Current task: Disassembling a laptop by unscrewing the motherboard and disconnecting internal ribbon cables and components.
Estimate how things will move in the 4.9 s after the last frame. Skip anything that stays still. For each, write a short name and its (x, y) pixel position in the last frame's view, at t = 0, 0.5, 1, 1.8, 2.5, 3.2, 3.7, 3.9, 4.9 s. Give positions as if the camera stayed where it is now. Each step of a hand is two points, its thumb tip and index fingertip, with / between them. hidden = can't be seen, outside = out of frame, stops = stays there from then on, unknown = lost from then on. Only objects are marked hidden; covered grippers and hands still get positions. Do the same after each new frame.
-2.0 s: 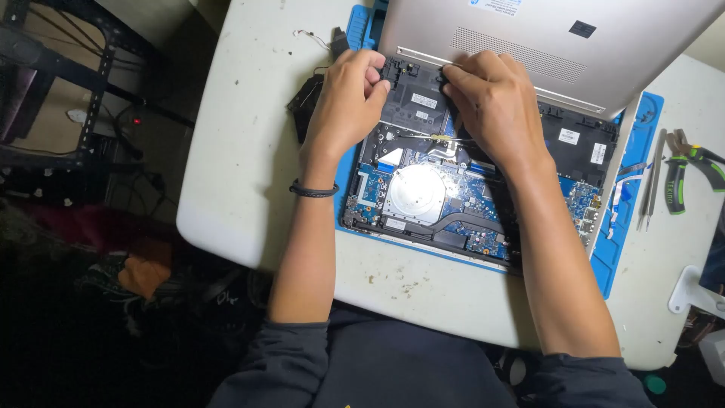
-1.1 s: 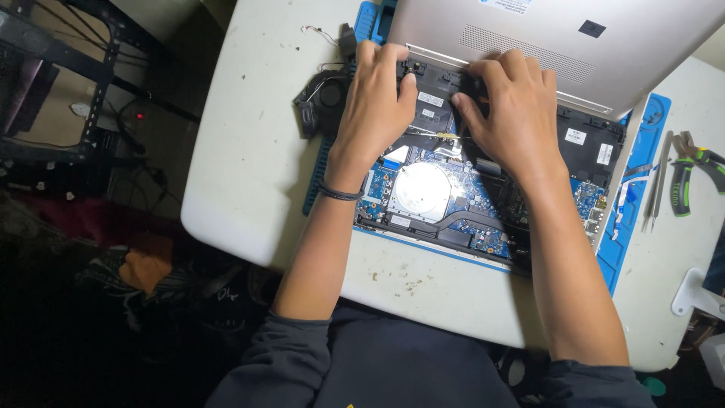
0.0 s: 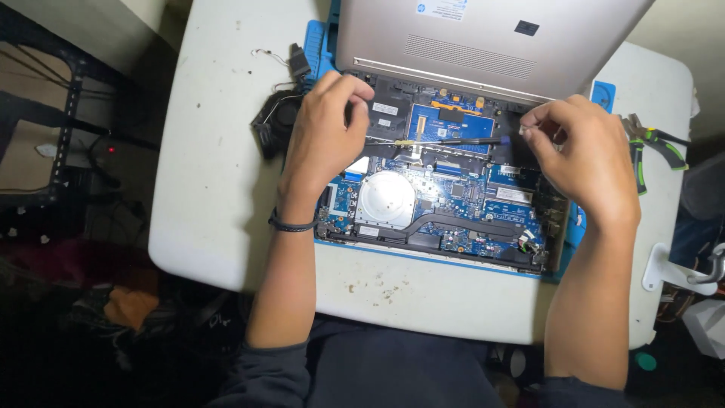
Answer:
black precision screwdriver with blue cap: (459, 142) (456, 137) (488, 98) (362, 187) (360, 191) (358, 195) (353, 197) (351, 201) (300, 207)
left hand: (356, 104)/(369, 102) (389, 146)/(398, 143) (384, 131)/(394, 128) (349, 97)/(370, 111) (346, 100)/(368, 112) (344, 102)/(367, 113) (345, 97)/(369, 111) (347, 99)/(369, 112) (346, 105)/(367, 124)
right hand: (532, 133)/(527, 132) (473, 142)/(470, 128) (527, 81)/(543, 71) (370, 178)/(370, 166) (365, 183)/(364, 170) (364, 193)/(360, 184) (359, 196)/(355, 186) (353, 198)/(346, 195) (297, 192)/(283, 204)

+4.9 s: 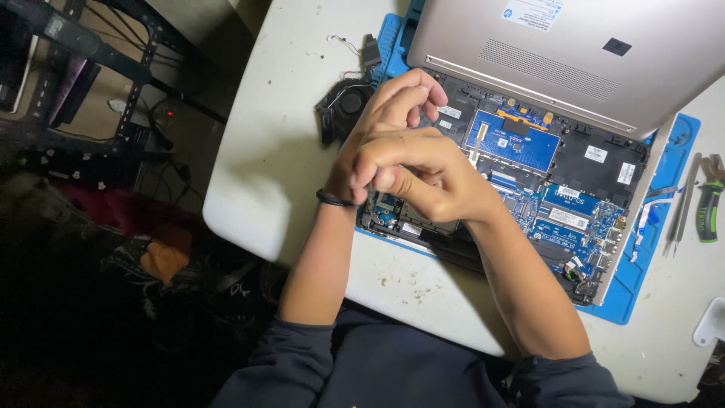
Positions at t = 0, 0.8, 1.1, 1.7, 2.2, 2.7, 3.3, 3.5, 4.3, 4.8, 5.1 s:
black precision screwdriver with blue cap: (372, 190) (363, 178) (376, 167) (375, 162) (407, 159) (413, 162) (425, 174) (427, 172) (423, 177) (417, 183) (419, 175)
left hand: (425, 100)/(441, 121) (424, 102)/(439, 116) (422, 90)/(439, 107) (401, 58)/(445, 81) (444, 110)/(444, 108) (432, 100)/(437, 109) (391, 55)/(445, 89) stops
right hand: (377, 175)/(357, 185) (353, 169)/(343, 148) (387, 147)/(366, 143) (387, 143)/(363, 130) (423, 142)/(413, 127) (416, 157)/(430, 148) (449, 165)/(446, 169) (438, 159)/(448, 154) (431, 170)/(445, 165) (433, 186)/(433, 185) (421, 176)/(441, 156)

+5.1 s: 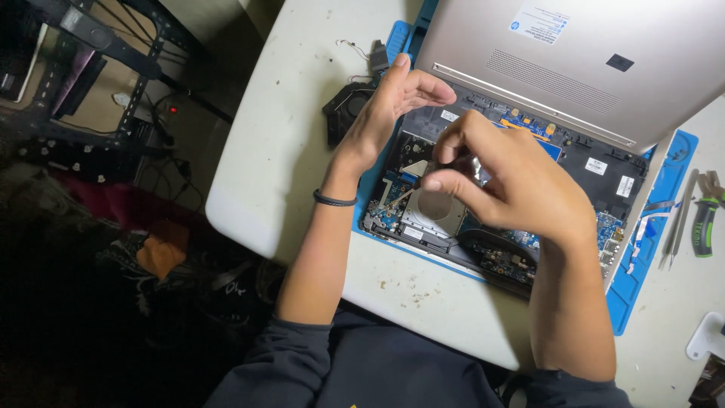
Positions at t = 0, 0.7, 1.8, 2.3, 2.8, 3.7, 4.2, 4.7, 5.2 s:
black precision screwdriver with blue cap: (426, 179) (423, 187) (419, 187) (414, 192) (414, 195) (412, 200) (413, 197) (449, 174) (591, 102)
left hand: (400, 57)/(452, 99) (399, 62)/(453, 99) (396, 62)/(450, 96) (399, 66)/(447, 98) (401, 66)/(445, 98) (399, 65)/(446, 95) (398, 66)/(445, 98) (406, 69)/(447, 98) (453, 145)/(463, 138)
right hand: (428, 181)/(448, 161) (453, 186)/(449, 184) (477, 199)/(449, 183) (449, 186)/(460, 181) (444, 192)/(457, 187) (460, 208)/(451, 200) (434, 199)/(450, 189) (459, 156)/(496, 146) (628, 56)/(678, 71)

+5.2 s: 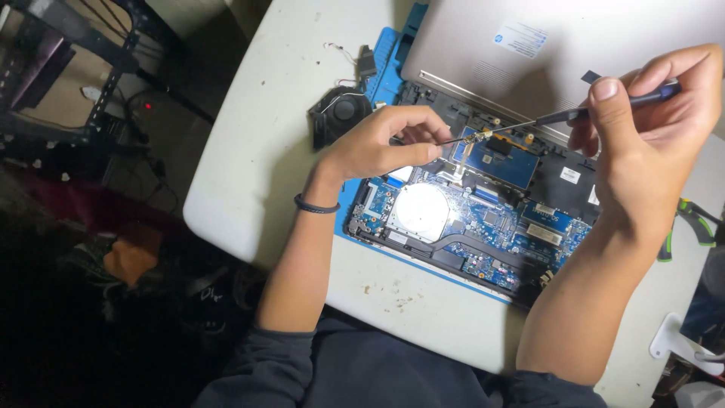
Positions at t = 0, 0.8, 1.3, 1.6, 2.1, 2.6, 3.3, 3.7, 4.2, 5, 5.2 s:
black precision screwdriver with blue cap: (569, 116) (546, 120) (540, 121) (529, 125) (401, 186) (397, 192) (369, 208) (362, 212) (341, 219) hidden hidden
left hand: (439, 153)/(448, 146) (465, 143)/(477, 133) (461, 148)/(468, 140) (437, 108)/(451, 107) (408, 89)/(436, 102) (404, 85)/(433, 102) (405, 82)/(435, 102) (402, 83)/(433, 101) stops
right hand: (602, 74)/(646, 90) (557, 98)/(607, 97) (552, 99)/(605, 93) (552, 100)/(595, 83) (409, 177)/(415, 158) (403, 188)/(410, 170) (363, 214)/(369, 199) (372, 205)/(375, 199) (354, 206)/(335, 210) (368, 176)/(364, 196) (361, 180)/(354, 205)

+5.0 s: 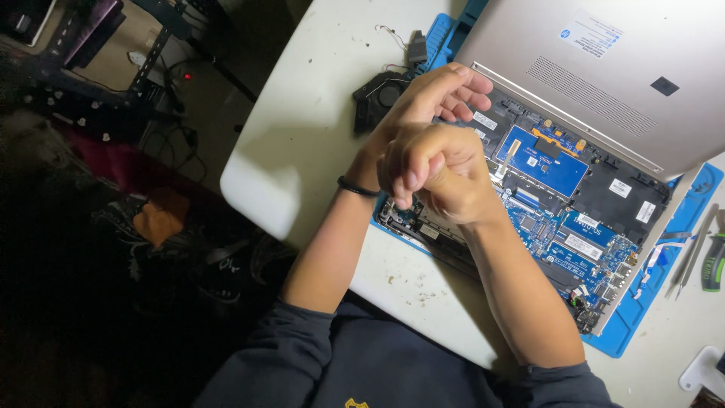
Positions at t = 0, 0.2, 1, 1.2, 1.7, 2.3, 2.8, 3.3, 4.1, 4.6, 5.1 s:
black precision screwdriver with blue cap: hidden hidden (421, 181) (415, 191) (422, 192) (421, 191) (422, 191) (432, 198) stops
right hand: (428, 163)/(417, 184) (423, 166)/(406, 191) (460, 168)/(434, 172) (456, 191)/(437, 193) (435, 190)/(439, 185) (425, 182)/(452, 170) (422, 190)/(450, 172) (448, 192)/(448, 185) (437, 192)/(462, 174) (439, 199)/(451, 177) (468, 191)/(463, 191)

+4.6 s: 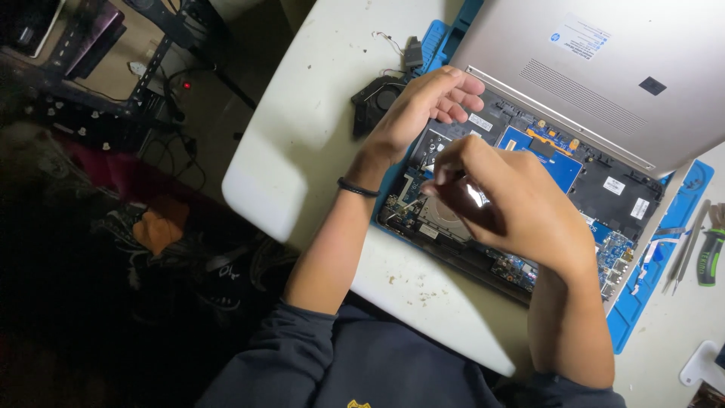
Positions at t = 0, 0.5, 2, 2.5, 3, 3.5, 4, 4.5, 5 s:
right hand: (435, 197)/(446, 176) (463, 189)/(458, 188) (443, 191)/(461, 182) (465, 205)/(453, 195) (450, 204)/(462, 197) (484, 206)/(470, 192) (475, 204)/(462, 194) (435, 208)/(447, 197) (482, 217)/(455, 207)

